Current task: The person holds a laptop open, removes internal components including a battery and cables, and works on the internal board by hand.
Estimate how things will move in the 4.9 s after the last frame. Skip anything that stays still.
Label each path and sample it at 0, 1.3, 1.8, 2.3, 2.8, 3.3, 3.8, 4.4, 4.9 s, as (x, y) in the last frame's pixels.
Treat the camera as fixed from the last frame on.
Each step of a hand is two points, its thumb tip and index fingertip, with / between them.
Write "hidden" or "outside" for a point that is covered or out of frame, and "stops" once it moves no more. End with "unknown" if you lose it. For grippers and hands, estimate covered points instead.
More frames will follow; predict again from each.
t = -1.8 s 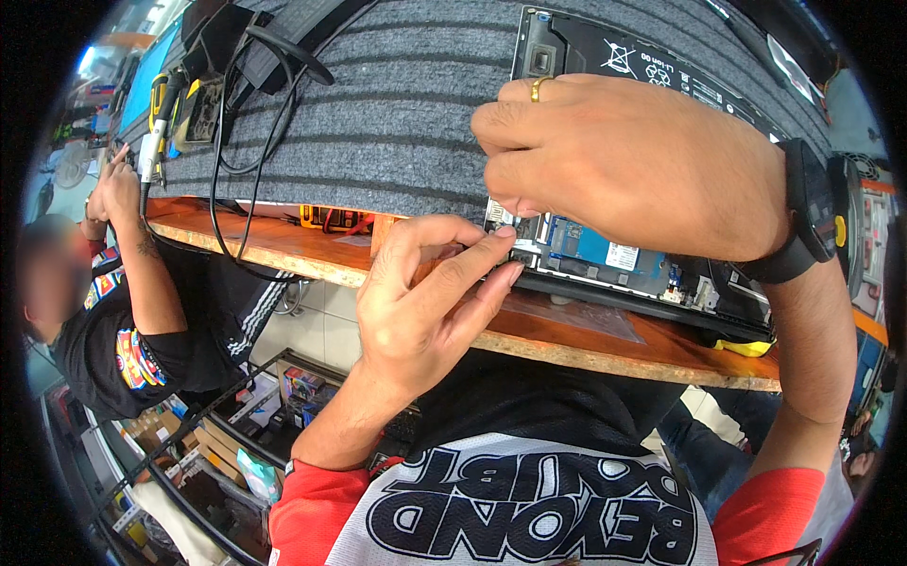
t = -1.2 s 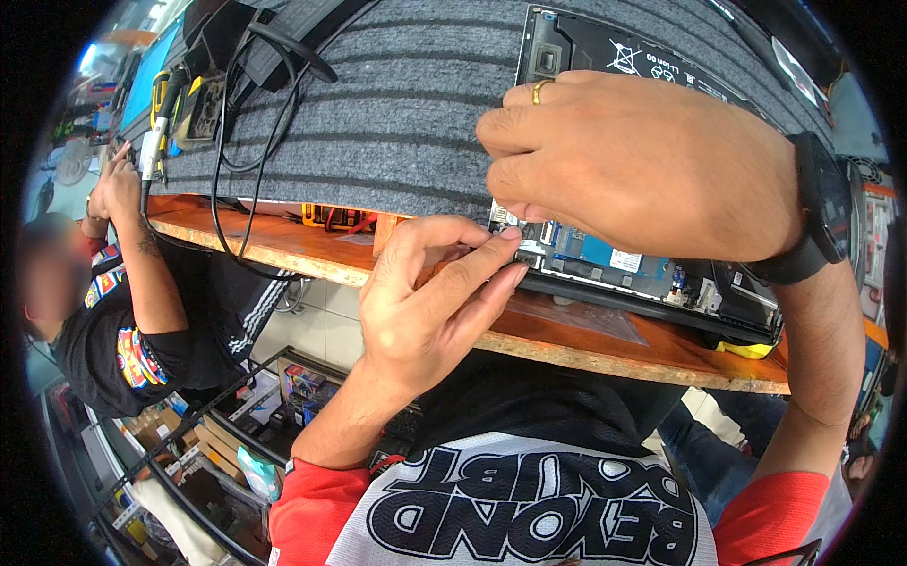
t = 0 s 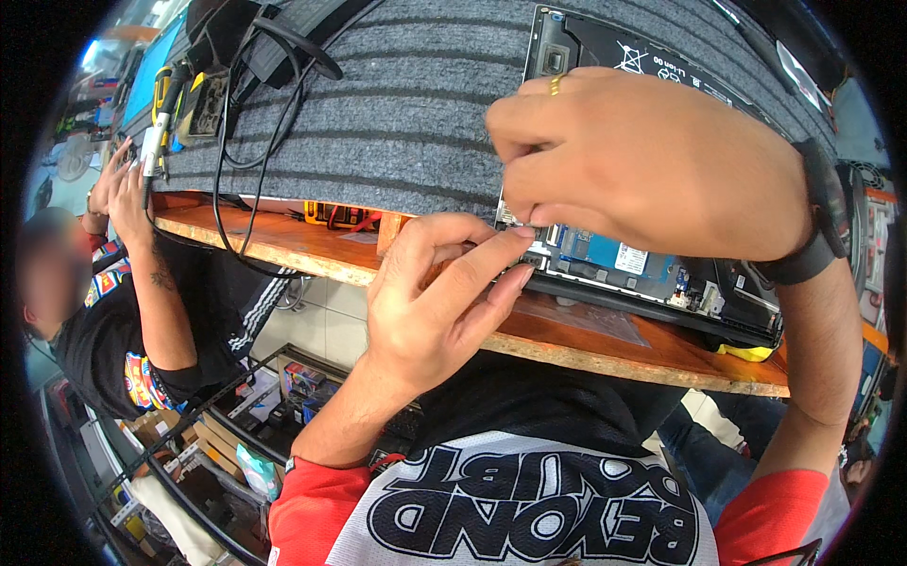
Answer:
small black ribbon cable with silver connector: (534, 228) (553, 219) stops
left hand: (509, 272)/(520, 235) (518, 295)/(553, 234) (515, 292)/(552, 236) (514, 294)/(548, 238) (512, 300)/(539, 235) (519, 302)/(548, 229) (521, 302)/(551, 225) (517, 307)/(547, 229) (515, 309)/(551, 235)
right hand: (560, 215)/(555, 192) (621, 235)/(609, 214) (633, 243)/(601, 226) (634, 245)/(591, 225) (631, 244)/(583, 224) (633, 240)/(591, 217) (637, 234)/(596, 214) (634, 245)/(591, 229) (637, 244)/(594, 228)

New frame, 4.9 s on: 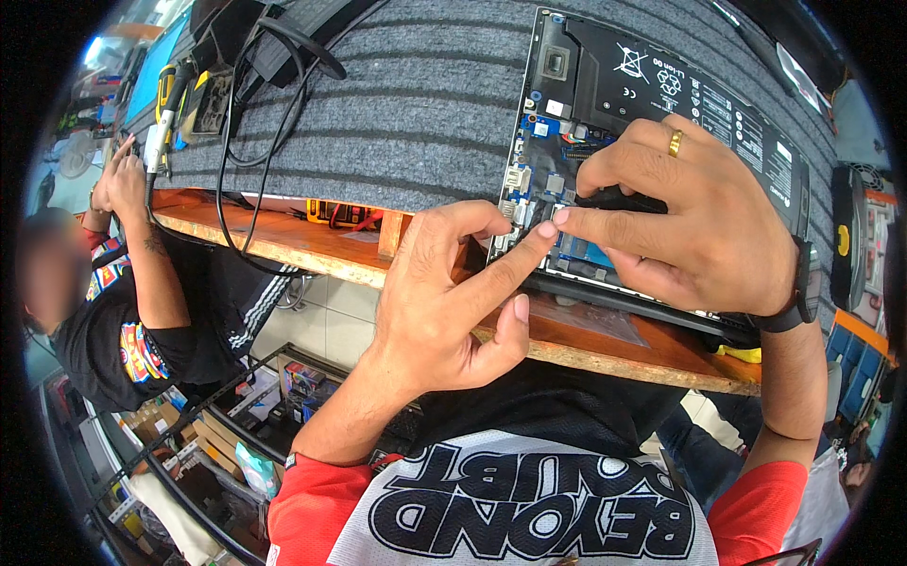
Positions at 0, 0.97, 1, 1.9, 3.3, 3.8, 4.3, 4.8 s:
small black ribbon cable with silver connector: (546, 214) (536, 208) (535, 207) (519, 204) stops
left hand: (511, 303)/(546, 231) (512, 310)/(544, 233) (511, 310)/(544, 232) (478, 308)/(531, 232) (473, 302)/(531, 227) stops
right hand: (631, 240)/(588, 223) (619, 238)/(575, 211) (619, 237)/(574, 210) (563, 203)/(555, 174) (560, 179)/(532, 144) (563, 177)/(535, 144) (562, 177)/(537, 144) (559, 173)/(530, 143)

